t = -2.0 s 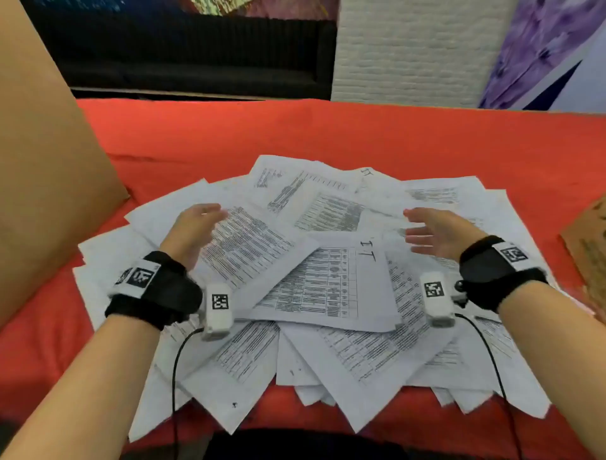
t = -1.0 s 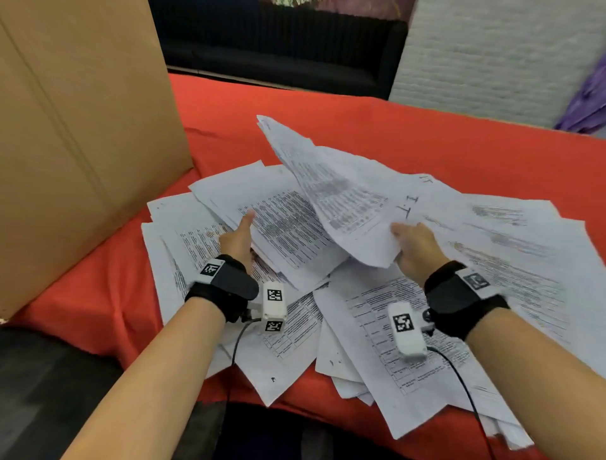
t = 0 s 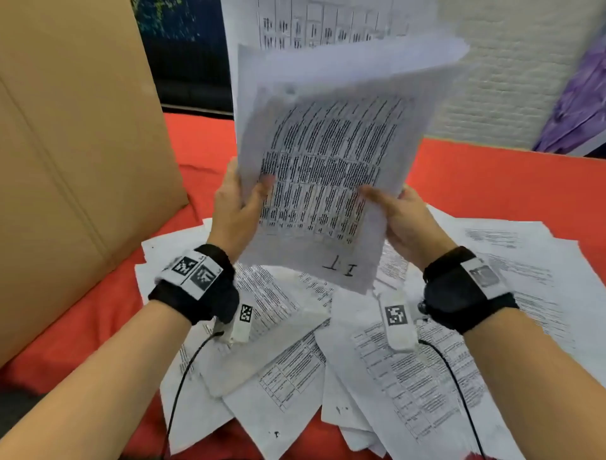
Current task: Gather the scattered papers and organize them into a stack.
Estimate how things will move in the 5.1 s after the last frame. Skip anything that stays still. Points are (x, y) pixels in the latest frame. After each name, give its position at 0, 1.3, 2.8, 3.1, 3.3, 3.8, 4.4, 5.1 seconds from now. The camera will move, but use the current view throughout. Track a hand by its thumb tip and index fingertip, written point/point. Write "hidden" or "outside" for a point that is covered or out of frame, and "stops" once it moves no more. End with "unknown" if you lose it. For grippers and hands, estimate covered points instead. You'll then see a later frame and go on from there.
stack of printed papers marked IT: (331, 161) (271, 265) (371, 220) (383, 289) (376, 288) (375, 270) (403, 158) (414, 213)
printed sheet with table: hidden (193, 292) (228, 122) (329, 232) (347, 176) (374, 262) hidden hidden
left hand: (271, 172)/(261, 157) (175, 259)/(149, 267) (151, 106)/(153, 111) (282, 229)/(274, 219) (303, 194)/(304, 190) (333, 238)/(313, 234) (344, 160)/(352, 148) (368, 192)/(372, 200)
right hand: (359, 189)/(363, 182) (313, 262)/(317, 269) (392, 255)/(391, 255) (410, 288)/(409, 289) (421, 287)/(421, 288) (436, 238)/(414, 261) (438, 193)/(438, 192) (432, 253)/(435, 233)

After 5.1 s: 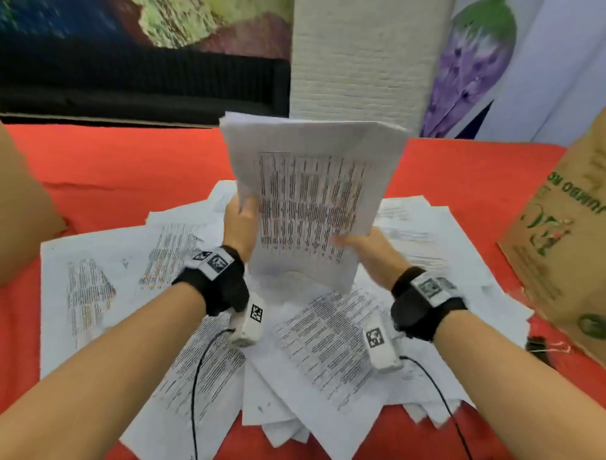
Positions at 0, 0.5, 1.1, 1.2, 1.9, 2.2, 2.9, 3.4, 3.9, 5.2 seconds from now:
stack of printed papers marked IT: (308, 201) (423, 200) (363, 233) (333, 232) (265, 230) (258, 222) (291, 200) (283, 199) (255, 199) (192, 281)
printed sheet with table: (327, 351) (344, 344) (257, 166) (275, 175) (257, 225) (259, 223) hidden hidden hidden hidden
printed sheet with table: (170, 254) (170, 254) (170, 254) (170, 254) (170, 254) (170, 254) (170, 254) (170, 196) (187, 183) hidden
few printed sheets with tables: (87, 294) (87, 294) (87, 294) (87, 294) (87, 294) (87, 294) (87, 294) (87, 294) (87, 294) (92, 226)
left hand: (258, 187)/(265, 194) (311, 310)/(296, 288) (216, 185)/(220, 191) (242, 200)/(241, 207) (228, 221)/(230, 230) (231, 227)/(231, 229) (151, 230)/(123, 237) (142, 197)/(138, 197) (153, 180)/(150, 187) (108, 240)/(101, 242)
right hand: (327, 236)/(329, 217) (450, 220)/(455, 221) (397, 244)/(397, 244) (361, 244)/(359, 243) (290, 203)/(290, 215) (304, 203)/(286, 220) (309, 225)/(310, 216) (305, 226)/(304, 217) (277, 223)/(272, 219) (236, 286)/(239, 276)

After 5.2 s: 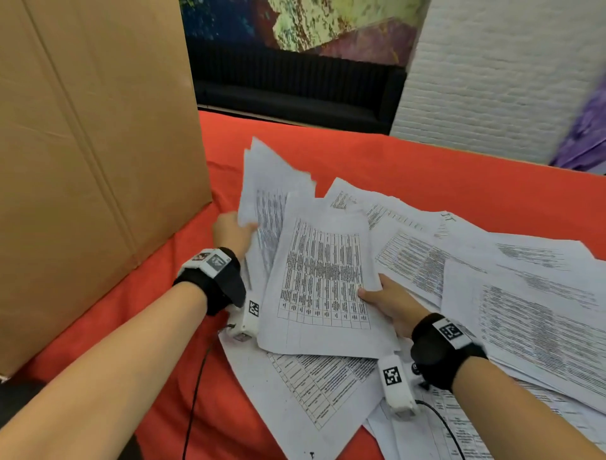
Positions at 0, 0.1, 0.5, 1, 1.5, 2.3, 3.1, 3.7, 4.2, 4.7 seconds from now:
stack of printed papers marked IT: (324, 277) (327, 275) (323, 305) (329, 289) (372, 166) (423, 258) (393, 296) (366, 363) stops
few printed sheets with tables: (268, 209) (269, 181) (316, 160) (326, 288) hidden hidden hidden hidden hidden hidden
few printed sheets with tables: (312, 384) (312, 384) (312, 384) (312, 384) (312, 384) (314, 349) (258, 103) (321, 236) (322, 257) (334, 261)
left hand: (257, 221)/(249, 221) (242, 178)/(237, 179) (266, 138)/(255, 158) (293, 264)/(282, 273) (282, 176)/(293, 163) (308, 296)/(280, 285) (189, 59)/(185, 72) (266, 213)/(270, 214) (289, 242)/(277, 239) (245, 235)/(248, 228)
right hand: (357, 292)/(358, 283) (359, 293)/(359, 285) (395, 213)/(374, 218) (359, 292)/(374, 292) (384, 194)/(395, 173) (434, 263)/(442, 257) (410, 290)/(409, 287) (427, 218)/(435, 204) (406, 250)/(408, 255) (399, 309)/(401, 304)

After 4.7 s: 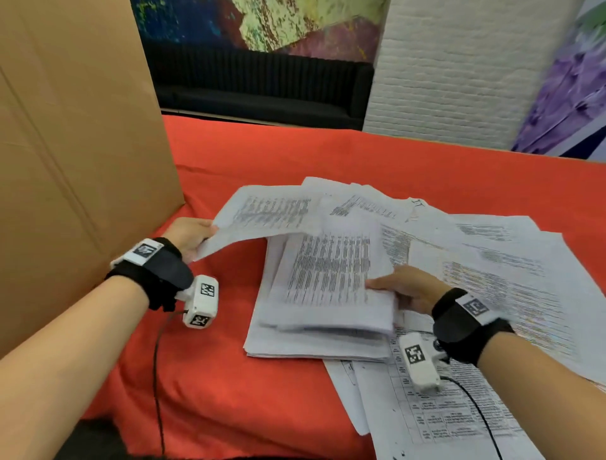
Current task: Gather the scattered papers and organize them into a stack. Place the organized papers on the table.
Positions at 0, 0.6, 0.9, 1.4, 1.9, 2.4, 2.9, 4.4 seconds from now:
stack of printed papers marked IT: (317, 318) (320, 290) (321, 283) (331, 179) (306, 175) (298, 174) (290, 175) (267, 232)
left hand: (217, 232)/(219, 225) (255, 270)/(264, 256) (268, 279)/(255, 274) (254, 216)/(255, 191) (251, 141)/(250, 126) (257, 153)/(251, 152) (251, 179)/(250, 174) (231, 262)/(238, 252)
right hand: (365, 288)/(368, 284) (378, 285)/(362, 268) (365, 260)/(369, 276) (365, 202)/(369, 180) (341, 119)/(346, 117) (321, 173)/(322, 166) (315, 182)/(318, 170) (335, 257)/(328, 247)

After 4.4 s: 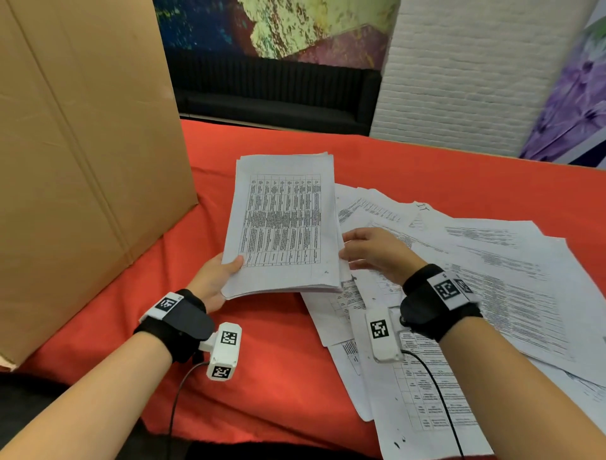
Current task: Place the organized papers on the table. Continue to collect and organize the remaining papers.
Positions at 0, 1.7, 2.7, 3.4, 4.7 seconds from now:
stack of printed papers marked IT: (284, 223) (293, 263) (283, 163) (270, 202) (233, 278)
loose bunch of printed papers: (507, 304) (507, 304) (507, 304) (507, 304) (513, 124)
left hand: (243, 257)/(249, 249) (239, 288)/(247, 291) (211, 191)/(214, 173) (222, 216)/(229, 216) (367, 182)/(376, 199)
right hand: (342, 254)/(336, 245) (338, 270)/(334, 272) (309, 193)/(309, 185) (300, 227)/(296, 226) (536, 67)/(540, 47)

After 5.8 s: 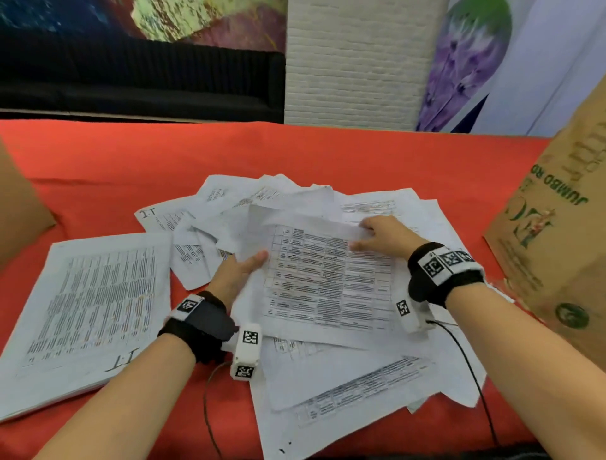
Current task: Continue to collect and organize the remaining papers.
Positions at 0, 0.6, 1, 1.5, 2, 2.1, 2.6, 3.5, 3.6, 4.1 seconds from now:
loose bunch of printed papers: (327, 280) (314, 283) (294, 299) (284, 292) (278, 296) (281, 301) (289, 298) (276, 279) (271, 274) (272, 290)
printed sheet with table: hidden (396, 258) (381, 263) (330, 202) (287, 218) (287, 218) (370, 154) hidden hidden hidden
printed sheet with table: hidden hidden hidden hidden hidden hidden (365, 283) (361, 279) (365, 261) (335, 247)
left hand: (269, 253)/(272, 246) (240, 265)/(246, 267) (254, 285)/(256, 272) (245, 292)/(246, 288) (246, 275)/(251, 266) (247, 293)/(245, 267) (244, 286)/(246, 273) (241, 283)/(240, 264) (237, 282)/(239, 267) (227, 270)/(243, 272)
right hand: (348, 245)/(359, 239) (358, 279)/(359, 287) (372, 308)/(359, 272) (381, 228)/(371, 224) (249, 304)/(253, 281) (275, 274)/(285, 259) (395, 206)/(388, 209) (369, 290)/(382, 286) (385, 261)/(386, 264) (355, 235)/(350, 241)

